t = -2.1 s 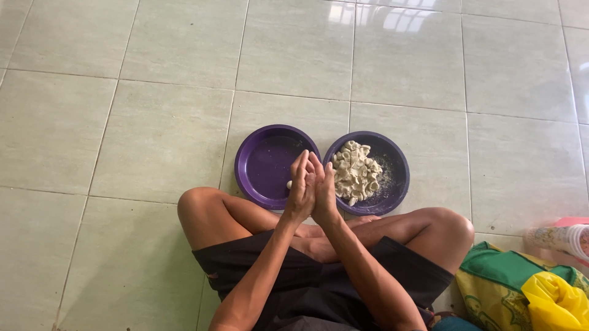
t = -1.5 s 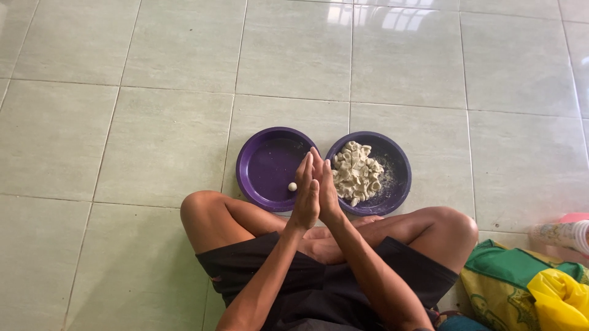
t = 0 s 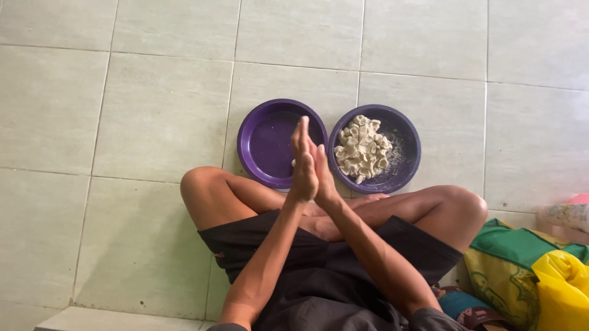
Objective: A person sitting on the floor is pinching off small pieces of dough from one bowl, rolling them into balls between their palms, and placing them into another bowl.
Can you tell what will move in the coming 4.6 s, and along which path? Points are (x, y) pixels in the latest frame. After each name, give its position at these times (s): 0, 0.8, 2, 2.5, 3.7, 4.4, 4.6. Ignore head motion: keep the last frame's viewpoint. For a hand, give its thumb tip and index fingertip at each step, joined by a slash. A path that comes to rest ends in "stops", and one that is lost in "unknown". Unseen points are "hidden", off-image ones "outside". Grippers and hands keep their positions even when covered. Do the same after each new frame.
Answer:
small white dough ball: hidden hidden hidden hidden hidden (306, 162) (314, 151)
left hand: (308, 154)/(306, 122) (303, 158)/(301, 127) (301, 155)/(303, 122) (298, 157)/(300, 125) (305, 159)/(304, 132) (287, 135)/(276, 110) (282, 139)/(276, 121)
right hand: (326, 144)/(307, 133) (325, 141)/(305, 130) (320, 140)/(300, 129) (320, 147)/(300, 135) (328, 145)/(307, 131) (319, 151)/(303, 146) (315, 150)/(310, 136)

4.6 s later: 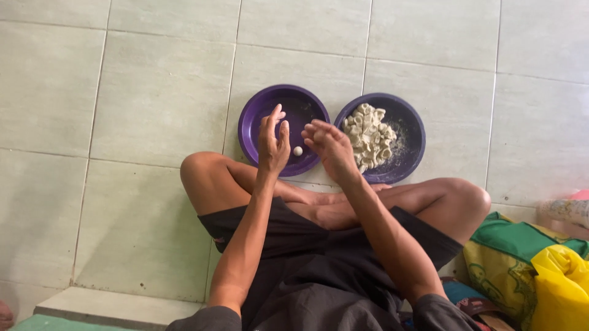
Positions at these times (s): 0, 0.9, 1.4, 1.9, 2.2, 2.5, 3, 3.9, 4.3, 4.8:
small white dough ball: (318, 136) (314, 151) (312, 159) stops
left hand: (286, 123)/(280, 104) (317, 138)/(323, 127) (352, 159)/(357, 142) (351, 164)/(358, 145) (350, 164)/(357, 144) (357, 166)/(365, 147) (360, 161)/(365, 150) (346, 161)/(343, 139) stops
right hand: (320, 135)/(315, 121) (342, 145)/(338, 135) (363, 160)/(364, 143) (360, 157)/(366, 156) (369, 158)/(366, 151) (363, 156)/(364, 151) (381, 146)/(381, 144) (364, 157)/(367, 152) (385, 155)/(376, 149) (378, 144)/(377, 136)

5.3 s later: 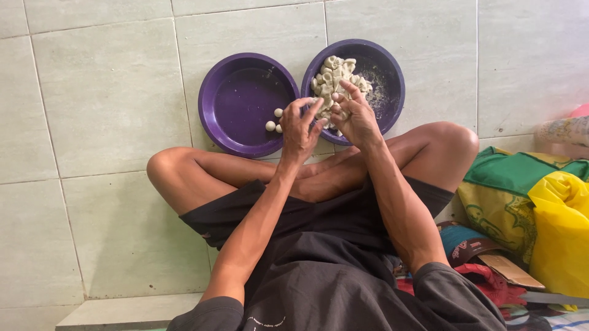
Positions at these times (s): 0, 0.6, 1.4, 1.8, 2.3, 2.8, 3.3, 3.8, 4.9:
small white dough ball: (337, 110) (336, 117) (327, 106) (321, 108) (322, 105) hidden hidden hidden hidden
left hand: (327, 119)/(324, 98) (339, 116)/(339, 113) (324, 114)/(318, 92) (326, 105)/(324, 99) (328, 108)/(328, 90) (299, 106)/(302, 115) (289, 102)/(296, 87) (292, 104)/(289, 67) (321, 93)/(300, 63)
right hand: (341, 104)/(342, 79) (364, 83)/(333, 81) (331, 104)/(328, 101) (331, 104)/(326, 103) (333, 100)/(328, 100) (339, 92)/(336, 112) (336, 87)/(330, 106) (314, 88)/(312, 76) (310, 95)/(303, 83)

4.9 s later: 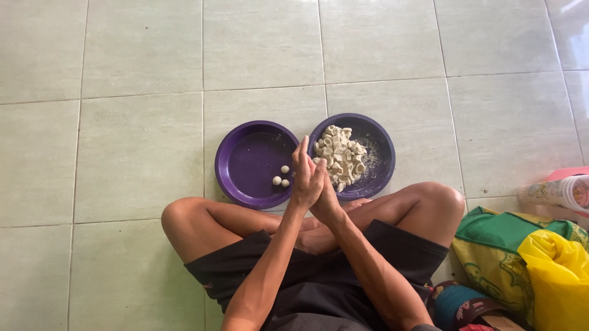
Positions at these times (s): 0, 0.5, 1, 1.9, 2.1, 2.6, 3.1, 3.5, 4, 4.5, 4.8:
left hand: (324, 162)/(307, 138) (334, 175)/(330, 150) (305, 164)/(305, 141) unknown
right hand: (315, 162)/(309, 153) (322, 161)/(315, 149) (321, 164)/(310, 148) (311, 164)/(300, 144) (317, 164)/(300, 143) (306, 173)/(295, 153) (320, 159)/(305, 138) (311, 157)/(295, 140) (329, 162)/(311, 145) (323, 165)/(305, 146) (318, 167)/(300, 145)

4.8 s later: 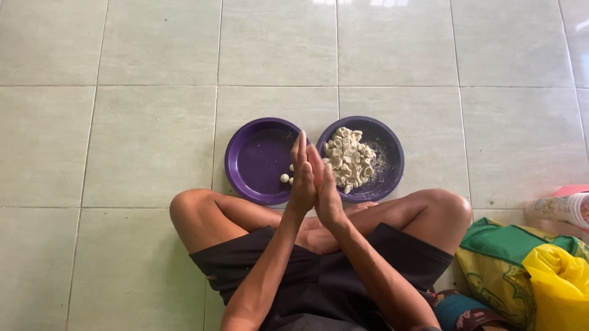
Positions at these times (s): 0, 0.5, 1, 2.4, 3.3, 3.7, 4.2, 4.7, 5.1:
right hand: (330, 165)/(313, 142) (334, 145)/(310, 123) (332, 150)/(314, 132) (322, 156)/(308, 143) (323, 165)/(306, 148) (307, 162)/(293, 144) (310, 160)/(296, 143) (305, 168)/(291, 150) (313, 162)/(298, 144)

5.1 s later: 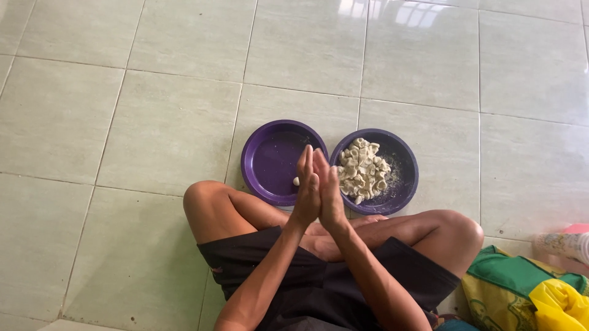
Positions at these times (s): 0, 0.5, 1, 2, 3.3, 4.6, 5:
left hand: (298, 175)/(303, 133) (311, 178)/(315, 135) (306, 176)/(311, 133) (316, 161)/(326, 119) (301, 162)/(298, 153) (357, 200)/(356, 182) (371, 192)/(372, 187)
right hand: (334, 168)/(320, 149) (343, 161)/(330, 143) (349, 171)/(331, 151) (349, 171)/(337, 150) (327, 183)/(324, 172) (369, 191)/(368, 184) (376, 190)/(377, 184)

